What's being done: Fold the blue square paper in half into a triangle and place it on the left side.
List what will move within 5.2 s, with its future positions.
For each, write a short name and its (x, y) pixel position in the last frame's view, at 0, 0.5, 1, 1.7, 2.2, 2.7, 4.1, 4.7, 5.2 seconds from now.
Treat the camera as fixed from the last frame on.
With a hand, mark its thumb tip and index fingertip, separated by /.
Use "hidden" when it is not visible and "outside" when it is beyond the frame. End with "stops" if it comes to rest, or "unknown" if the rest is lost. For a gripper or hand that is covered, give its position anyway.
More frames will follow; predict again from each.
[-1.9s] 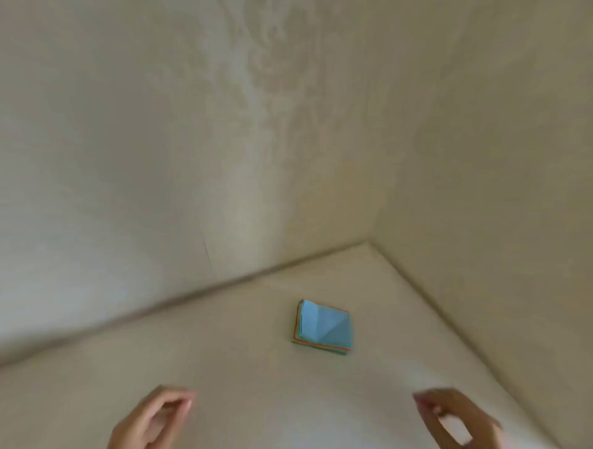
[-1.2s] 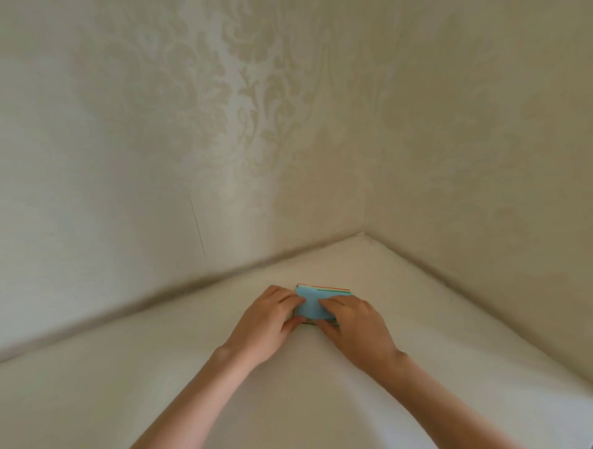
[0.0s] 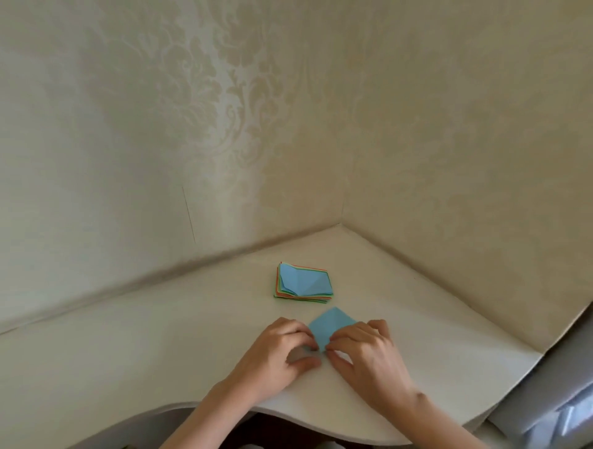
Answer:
blue square paper: (331, 328) (326, 329) (321, 331) (325, 332) (322, 327) (327, 341) (311, 340) (312, 340) (234, 291)
left hand: (323, 357)/(319, 348) (319, 338)/(319, 325) (290, 341)/(314, 326) (311, 338)/(314, 331) (322, 334)/(313, 312) (302, 330)/(316, 326) (293, 336)/(291, 335) (308, 336)/(300, 315) (226, 290)/(224, 282)
right hand: (330, 355)/(329, 355) (318, 344)/(323, 331) (319, 337)/(321, 334) (330, 353)/(335, 353) (327, 342)/(332, 332) (354, 334)/(330, 319) (327, 347)/(330, 334) (326, 345)/(327, 332) (293, 294)/(296, 275)

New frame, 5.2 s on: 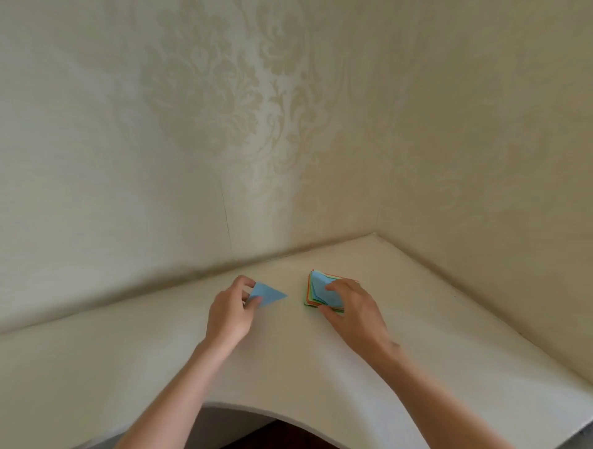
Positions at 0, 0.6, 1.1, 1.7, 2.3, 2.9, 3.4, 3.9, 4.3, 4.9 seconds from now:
blue square paper: (265, 295) (260, 277) (259, 283) stops
blue square paper: (325, 288) (327, 284) (330, 285) (338, 335) (333, 339) (326, 344) (332, 338) (329, 336) (335, 342) (316, 337)
left hand: (258, 293)/(256, 286) (256, 281)/(252, 266) (319, 303)/(322, 291) (327, 347)/(323, 352) (314, 347)/(320, 339) (303, 353)/(322, 343) (320, 341)/(320, 334) (331, 340)/(320, 321) (311, 335)/(325, 339) (309, 349)/(311, 347)
right hand: (323, 303)/(326, 284) (325, 314)/(325, 309) (331, 310)/(330, 306) (330, 352)/(331, 355) (334, 352)/(334, 337) (333, 348)/(338, 354) (333, 356)/(341, 354) (333, 349)/(337, 339) (350, 347)/(343, 320) (327, 339)/(327, 336)

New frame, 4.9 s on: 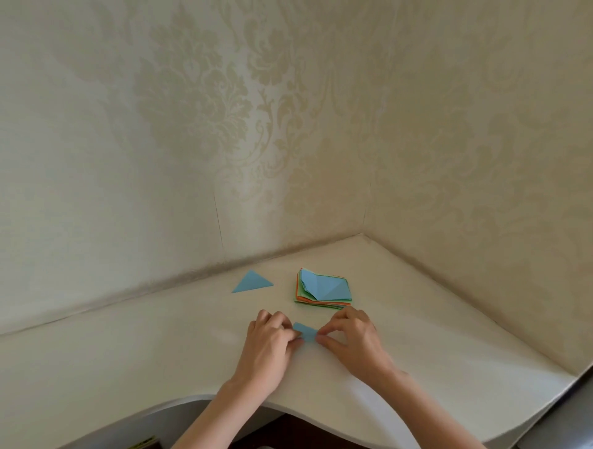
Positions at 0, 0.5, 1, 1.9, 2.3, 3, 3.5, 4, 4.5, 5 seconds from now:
blue square paper: (306, 331) (299, 328) (297, 331) (277, 312) (258, 283) (252, 283) stops
blue square paper: (325, 287) (325, 287) (325, 287) (321, 283) (315, 284) (315, 283) (319, 316) (312, 323) (312, 327) (310, 330)
left hand: (300, 343)/(301, 342) (297, 323)/(289, 324) (275, 333)/(280, 327) (268, 308)/(270, 304) (250, 280)/(249, 278) (295, 295)/(296, 287) (301, 333)/(301, 332) (307, 332)/(304, 325) (292, 337)/(301, 330) (294, 343)/(301, 342)
right hand: (316, 334)/(316, 330) (304, 325)/(315, 331) (310, 333)/(317, 327) (319, 301)/(318, 295) (311, 304)/(314, 293) (316, 294)/(314, 295) (310, 335)/(311, 337) (304, 336)/(310, 319) (316, 339)/(314, 333) (314, 341)/(315, 337)

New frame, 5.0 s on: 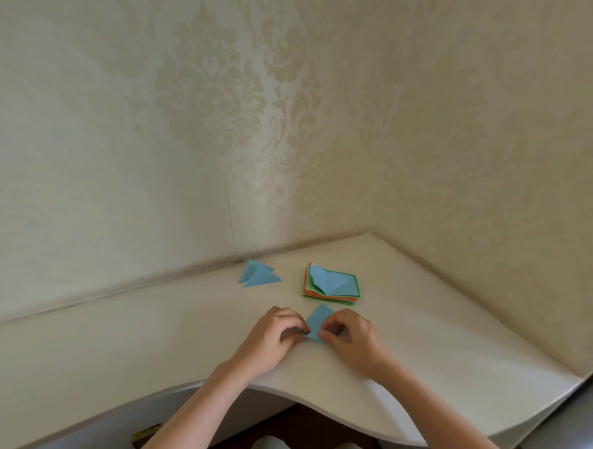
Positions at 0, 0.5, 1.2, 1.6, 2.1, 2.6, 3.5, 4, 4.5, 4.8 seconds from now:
blue square paper: (318, 323) (320, 320) (325, 323) (323, 325) (308, 325) (305, 322) (307, 324) (284, 306) (269, 279) (270, 278)
left hand: (302, 334)/(309, 333) (314, 324)/(313, 312) (302, 324)/(315, 321) (333, 342)/(315, 323) (299, 326)/(296, 327) (306, 318)/(292, 321) (305, 323)/(296, 307) (271, 302)/(273, 292) (258, 277)/(257, 274) (266, 282)/(264, 270)
right hand: (321, 333)/(323, 330) (322, 332)/(328, 334) (332, 333)/(329, 312) (338, 328)/(325, 315) (318, 325)/(321, 325) (312, 320)/(326, 323) (319, 322)/(328, 322) (329, 297)/(333, 292) (332, 293)/(331, 290) (327, 296)/(329, 296)

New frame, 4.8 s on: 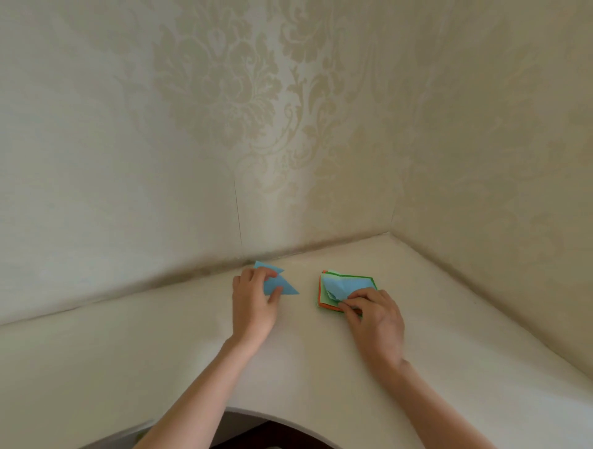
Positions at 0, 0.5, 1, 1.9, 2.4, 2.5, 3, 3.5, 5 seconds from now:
blue square paper: (348, 288) (343, 324) (326, 338) (318, 343) (328, 336) (328, 337) (327, 337) (331, 341) (308, 342)
left hand: (276, 289)/(274, 277) (328, 347)/(326, 337) (315, 351)/(311, 353) (309, 368)/(318, 346) (304, 341)/(315, 344) (309, 339)/(318, 338) (320, 337)/(315, 324) (332, 345)/(324, 334) (284, 333)/(290, 333)
right hand: (344, 308)/(346, 308) (334, 348)/(336, 347) (320, 355)/(325, 357) (319, 346)/(324, 347) (321, 349)/(327, 355) (320, 352)/(326, 352) (326, 347)/(331, 329) (354, 343)/(337, 323) (322, 341)/(326, 338)

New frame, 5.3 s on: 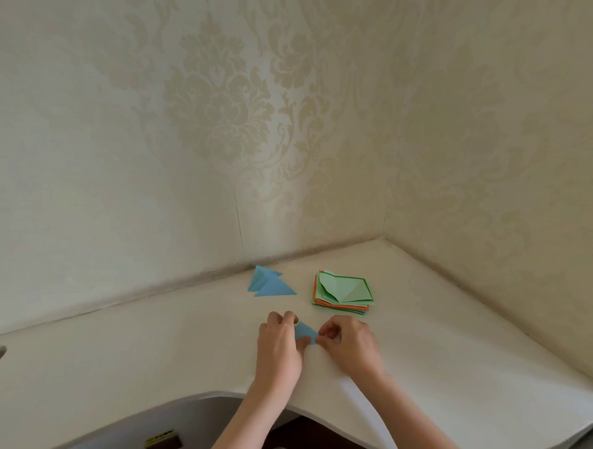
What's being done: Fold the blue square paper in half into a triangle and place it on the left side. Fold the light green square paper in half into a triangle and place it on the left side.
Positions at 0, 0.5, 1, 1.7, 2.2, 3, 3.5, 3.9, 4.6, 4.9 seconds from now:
blue square paper: (305, 332) (281, 305) (277, 294) (270, 292) stops
light green square paper: (345, 288) (338, 286) (337, 283) (320, 318) (310, 329) (306, 336) (300, 332) (304, 327) stops
left hand: (307, 329)/(297, 317) (273, 304)/(274, 296) (269, 293)/(269, 286) (298, 326)/(295, 305) (296, 340)/(296, 341) (288, 337)/(296, 333) (277, 349)/(298, 329) (291, 341)/(296, 338) (302, 329)/(295, 322) (305, 332)/(297, 318)
right hand: (316, 334)/(319, 331) (339, 295)/(342, 283) (336, 301)/(335, 298) (324, 325)/(329, 328) (304, 347)/(308, 348) (314, 349)/(310, 336) (306, 331)/(307, 336) (314, 338)/(313, 329) (310, 337)/(318, 343) (306, 340)/(318, 342)

